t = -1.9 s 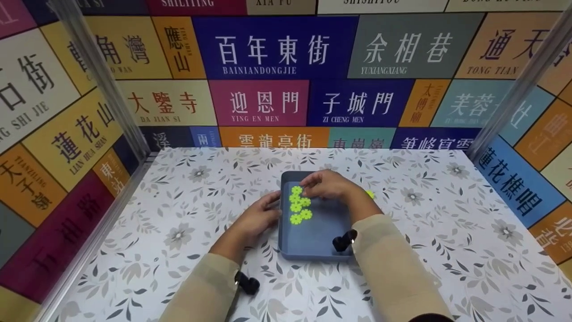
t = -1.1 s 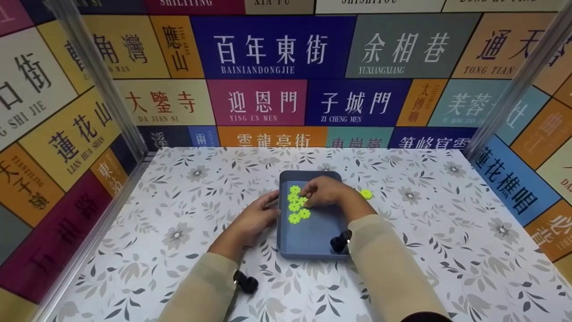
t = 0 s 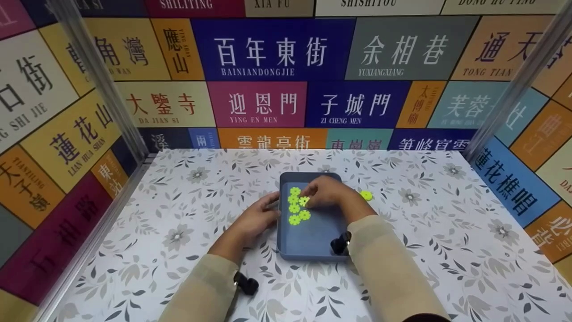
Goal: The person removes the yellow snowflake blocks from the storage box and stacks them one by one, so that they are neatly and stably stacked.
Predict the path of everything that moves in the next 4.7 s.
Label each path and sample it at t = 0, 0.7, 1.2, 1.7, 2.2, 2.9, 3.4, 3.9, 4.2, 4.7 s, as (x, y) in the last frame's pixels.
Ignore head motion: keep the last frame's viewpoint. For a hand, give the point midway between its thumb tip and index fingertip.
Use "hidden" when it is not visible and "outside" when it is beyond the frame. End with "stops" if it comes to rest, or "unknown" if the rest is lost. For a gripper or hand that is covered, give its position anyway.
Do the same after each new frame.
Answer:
yellow snowflake block: (304, 201) (305, 191) (332, 176) (356, 181) (366, 188) (366, 193) stops
right hand: (310, 198) (310, 190) (335, 175) (358, 179) (369, 183) (369, 190) (374, 177) (355, 174) (339, 176) (313, 188)

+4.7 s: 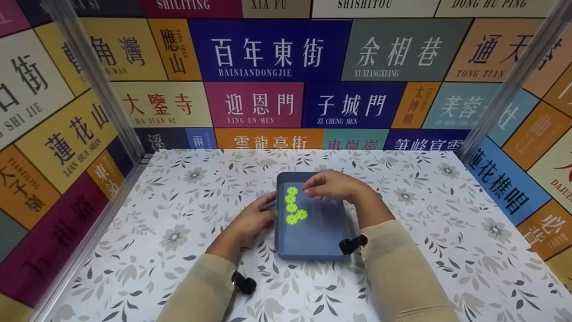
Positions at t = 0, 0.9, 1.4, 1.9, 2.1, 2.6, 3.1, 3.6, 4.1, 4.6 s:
yellow snowflake block: (302, 214) (302, 214) (302, 214) (302, 215) (302, 215) (303, 213) (303, 210) (302, 206) (319, 177) (350, 178)
right hand: (310, 187) (308, 208) (309, 211) (309, 212) (310, 212) (311, 211) (311, 208) (310, 202) (325, 176) (355, 175)

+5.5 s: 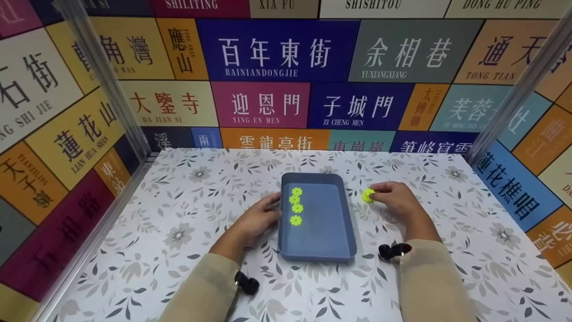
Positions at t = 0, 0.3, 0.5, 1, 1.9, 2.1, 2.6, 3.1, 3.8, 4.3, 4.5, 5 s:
right hand: (374, 188) (374, 190) (374, 190) (375, 186) (349, 172) (339, 170) (308, 173) (304, 178) (304, 184) stops

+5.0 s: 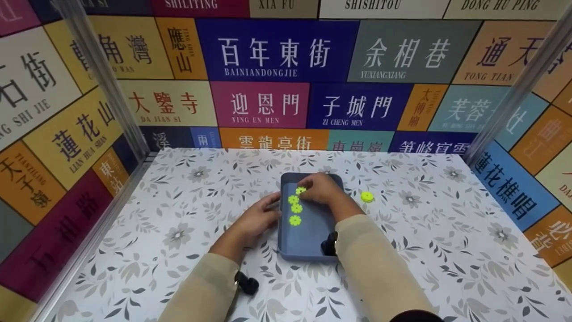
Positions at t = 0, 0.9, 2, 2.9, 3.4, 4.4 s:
yellow snowflake block: (300, 191) (303, 174) (358, 175) (366, 189) (367, 192) (367, 195)
right hand: (305, 187) (306, 171) (360, 170) (370, 184) (370, 188) (372, 181)

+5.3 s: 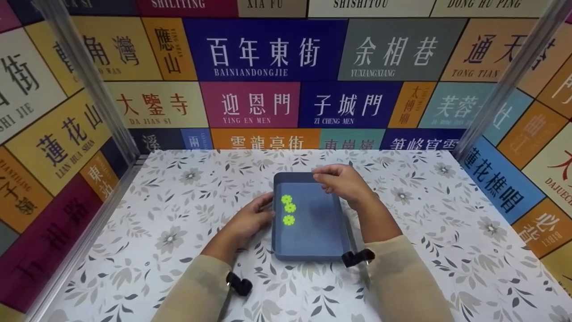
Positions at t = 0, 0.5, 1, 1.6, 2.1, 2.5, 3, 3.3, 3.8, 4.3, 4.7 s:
yellow snowflake block: (287, 199) (287, 199) (287, 199) (286, 200) (288, 197) (290, 195) (290, 193) (292, 187) (309, 164) (347, 170) (358, 177)
right hand: (319, 171) (296, 166) (292, 184) (291, 194) (294, 194) (293, 191) (295, 187) (298, 179) (318, 157) (355, 161) (367, 167)

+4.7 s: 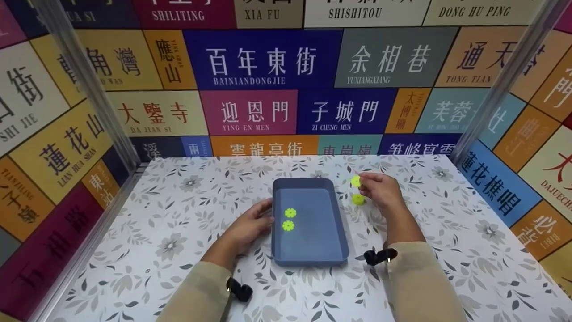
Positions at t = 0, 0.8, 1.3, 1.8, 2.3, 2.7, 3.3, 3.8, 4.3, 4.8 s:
yellow snowflake block: (356, 182) (360, 195) stops
right hand: (365, 172) (369, 187) (368, 189) (370, 187) (355, 179) (331, 181) (296, 193) (297, 204) (297, 209) (297, 210)

